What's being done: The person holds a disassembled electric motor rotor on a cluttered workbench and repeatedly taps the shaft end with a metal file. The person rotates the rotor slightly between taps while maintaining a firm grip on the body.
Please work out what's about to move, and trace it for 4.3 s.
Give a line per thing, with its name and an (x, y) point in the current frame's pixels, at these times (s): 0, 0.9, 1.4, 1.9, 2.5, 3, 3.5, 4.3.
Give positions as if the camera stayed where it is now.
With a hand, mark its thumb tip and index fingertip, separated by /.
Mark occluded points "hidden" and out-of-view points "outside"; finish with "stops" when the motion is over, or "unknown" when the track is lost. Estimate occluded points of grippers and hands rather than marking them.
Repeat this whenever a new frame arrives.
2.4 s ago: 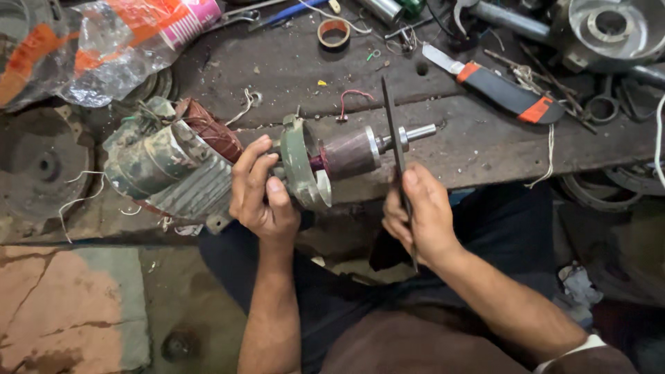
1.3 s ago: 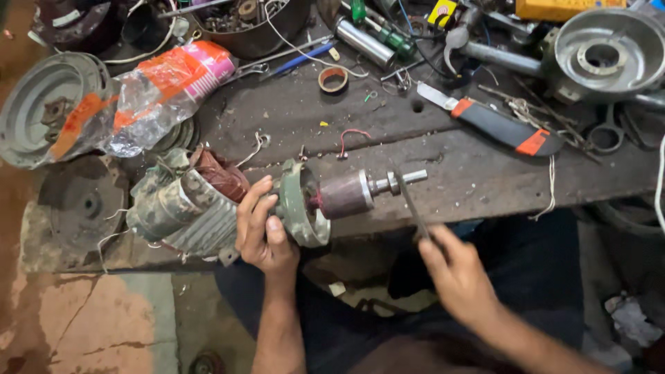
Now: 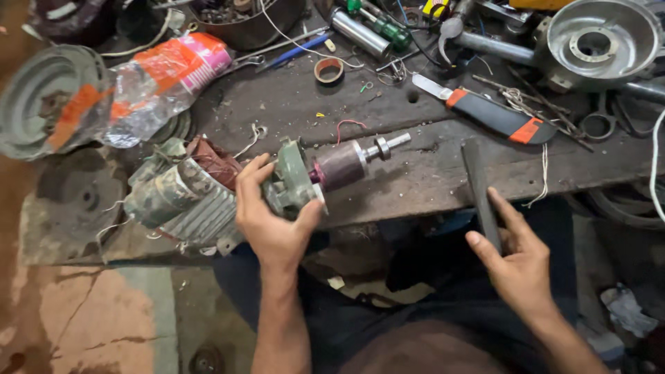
motor rotor with green end cover: (330, 170) (338, 174) (336, 184) (335, 186) (335, 187) (331, 178) (333, 182) (346, 182)
flat metal file: (482, 203) (490, 213) (426, 241) (429, 244) (423, 236) (459, 259) (433, 247) (423, 240)
left hand: (321, 195)/(270, 165) (305, 176)/(292, 155) (298, 181)/(302, 148) (295, 179)/(303, 146) (297, 181)/(304, 147) (289, 169)/(308, 140) (292, 171)/(308, 140) (311, 177)/(312, 148)
right hand: (470, 239)/(491, 194) (477, 253)/(503, 208) (432, 273)/(445, 234) (424, 266)/(440, 231) (417, 257)/(436, 227) (451, 279)/(466, 251) (425, 261)/(441, 232) (428, 263)/(443, 234)

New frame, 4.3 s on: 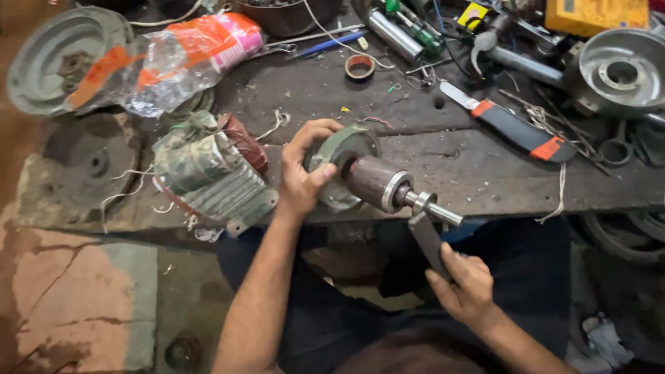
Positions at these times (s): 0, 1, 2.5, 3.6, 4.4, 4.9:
motor rotor with green end cover: (367, 179) (386, 174) (362, 175) (363, 174) (356, 172) (359, 184)
flat metal file: (431, 247) (475, 209) (455, 194) (450, 206) (479, 236) (459, 206)
left hand: (334, 169)/(335, 142) (372, 198)/(338, 187) (350, 194)/(316, 189) (352, 193)/(317, 188) (343, 192)/(309, 190) (343, 201)/(312, 197)
right hand: (433, 270)/(453, 243) (463, 232)/(488, 192) (451, 219)/(464, 177) (449, 234)/(462, 191) (475, 267)/(490, 227) (450, 233)/(472, 196)

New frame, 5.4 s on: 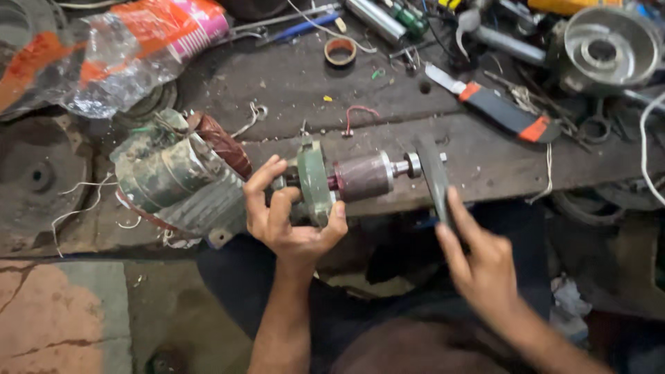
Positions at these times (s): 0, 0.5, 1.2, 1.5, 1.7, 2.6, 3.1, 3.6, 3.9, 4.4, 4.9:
motor rotor with green end cover: (351, 179) (358, 179) (361, 182) (354, 182) (354, 181) (348, 174) (339, 162) (368, 173) (358, 182) stops
flat metal file: (439, 193) (444, 205) (432, 163) (438, 194) (436, 186) (465, 218) (453, 208) (433, 193) (444, 226) (438, 203) (437, 189)
left hand: (336, 200)/(301, 198) (345, 201)/(307, 199) (354, 205)/(314, 199) (343, 204)/(303, 198) (344, 203)/(302, 198) (335, 196)/(298, 190) (330, 189)/(287, 176) (361, 193)/(326, 170) (348, 206)/(311, 192) (346, 207)/(303, 197) (347, 213)/(303, 204)
right hand: (439, 228)/(451, 188) (440, 230)/(453, 189) (432, 191)/(441, 150) (437, 228)/(451, 183) (433, 218)/(447, 174) (456, 244)/(474, 206) (445, 243)/(470, 203) (425, 210)/(436, 167) (431, 250)/(443, 192) (427, 229)/(441, 178) (426, 219)/(439, 172)

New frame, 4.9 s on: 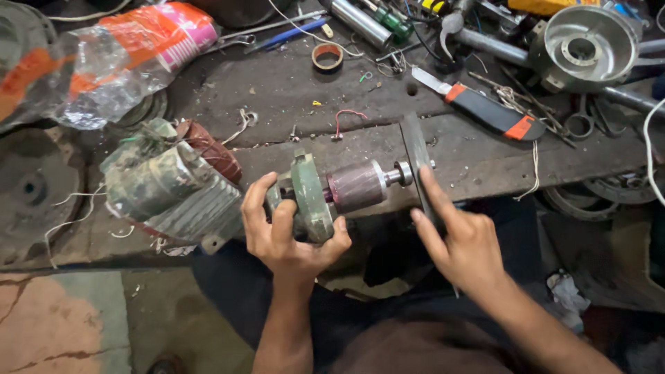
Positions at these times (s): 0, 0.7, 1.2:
flat metal file: (427, 189) (448, 225) (444, 223)
right hand: (418, 219)/(429, 173) (437, 244)/(443, 194) (437, 246)/(438, 194)

